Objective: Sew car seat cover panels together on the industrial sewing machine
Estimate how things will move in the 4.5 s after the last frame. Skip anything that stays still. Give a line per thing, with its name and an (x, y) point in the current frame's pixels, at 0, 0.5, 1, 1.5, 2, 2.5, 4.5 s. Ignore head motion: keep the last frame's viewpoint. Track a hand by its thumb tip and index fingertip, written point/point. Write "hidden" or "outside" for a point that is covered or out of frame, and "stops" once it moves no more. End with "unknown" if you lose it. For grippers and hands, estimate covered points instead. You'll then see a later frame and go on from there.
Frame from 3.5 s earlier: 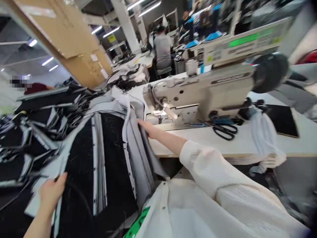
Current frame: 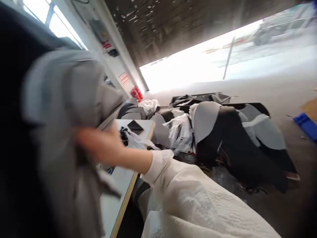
gray and black sewn seat cover: hidden (226, 130) (174, 133) hidden hidden hidden hidden

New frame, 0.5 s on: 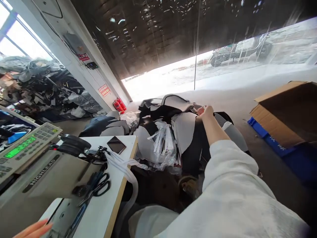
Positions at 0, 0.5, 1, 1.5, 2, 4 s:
gray and black sewn seat cover: (201, 139) (154, 152) hidden hidden hidden hidden
right hand: (204, 96)/(200, 99) (90, 192)/(88, 194) unknown

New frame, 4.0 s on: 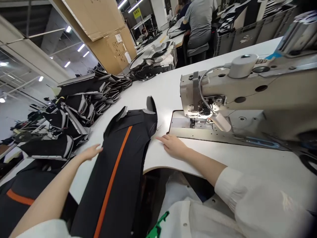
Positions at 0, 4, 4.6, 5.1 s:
black seat panel with orange stripe: (116, 169) hidden hidden (131, 154)

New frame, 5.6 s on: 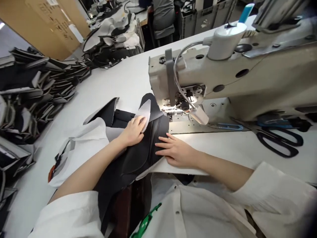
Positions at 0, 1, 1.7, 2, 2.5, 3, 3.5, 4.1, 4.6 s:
black seat panel with orange stripe: (116, 172) (128, 171) (121, 165) (121, 165) (122, 164) (123, 164) (123, 169) (127, 159) (127, 167)
gray and white backed side panel: (102, 145) (119, 141) (117, 143) (117, 142) (118, 142) (119, 142) (117, 145) (121, 135) (122, 146)
left hand: (140, 134)/(148, 120) (170, 149)/(167, 129) (171, 131)/(169, 121) (170, 130)/(170, 120) (171, 128)/(170, 118) (169, 130)/(170, 121) (168, 136)/(168, 129) (157, 120)/(155, 115) (166, 145)/(169, 136)
right hand: (165, 155)/(156, 153) (169, 150)/(168, 151) (170, 151)/(165, 150) (171, 149)/(165, 149) (171, 148)/(167, 148) (170, 151)/(167, 151) (170, 156)/(170, 158) (173, 148)/(169, 147) (172, 162)/(165, 153)

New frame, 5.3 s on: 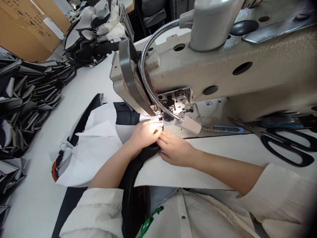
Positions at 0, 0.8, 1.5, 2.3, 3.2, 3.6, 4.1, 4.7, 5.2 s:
black seat panel with orange stripe: (109, 165) (101, 219) (97, 214) (96, 193) (117, 197) (116, 190) (119, 179) stops
gray and white backed side panel: (102, 144) (99, 162) (89, 183) (97, 135) (120, 176) (121, 168) (122, 159) stops
left hand: (158, 128)/(161, 129) (123, 131)/(121, 139) (110, 138)/(106, 142) (122, 132)/(127, 120) (154, 162)/(158, 139) (155, 154)/(160, 132) (156, 138)/(163, 132) (157, 138)/(162, 131) (157, 138)/(160, 129)
right hand: (160, 152)/(153, 140) (162, 150)/(153, 147) (161, 151)/(152, 148) (143, 146)/(139, 140) (159, 167)/(155, 159) (162, 156)/(156, 150) (163, 147)/(157, 139) stops

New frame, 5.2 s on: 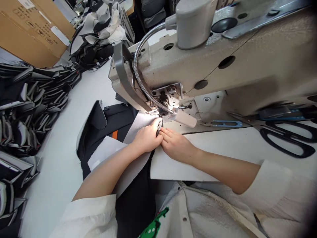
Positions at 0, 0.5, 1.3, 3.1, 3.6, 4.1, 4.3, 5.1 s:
black seat panel with orange stripe: (121, 173) (124, 176) (122, 180) (119, 189) (126, 183) (136, 177) (137, 179) (145, 187)
gray and white backed side panel: (124, 153) (125, 153) (124, 154) (101, 174) (108, 128) (105, 140) (106, 139) (111, 144)
left hand: (157, 134)/(160, 126) (157, 134)/(161, 128) (156, 132)/(162, 128) (122, 133)/(122, 135) (124, 114)/(124, 115) (143, 138)/(142, 118) (139, 134)/(146, 123) (153, 135)/(156, 133)
right hand: (163, 141)/(158, 136) (163, 142)/(158, 137) (162, 143)/(156, 136) outside/(153, 225) unknown

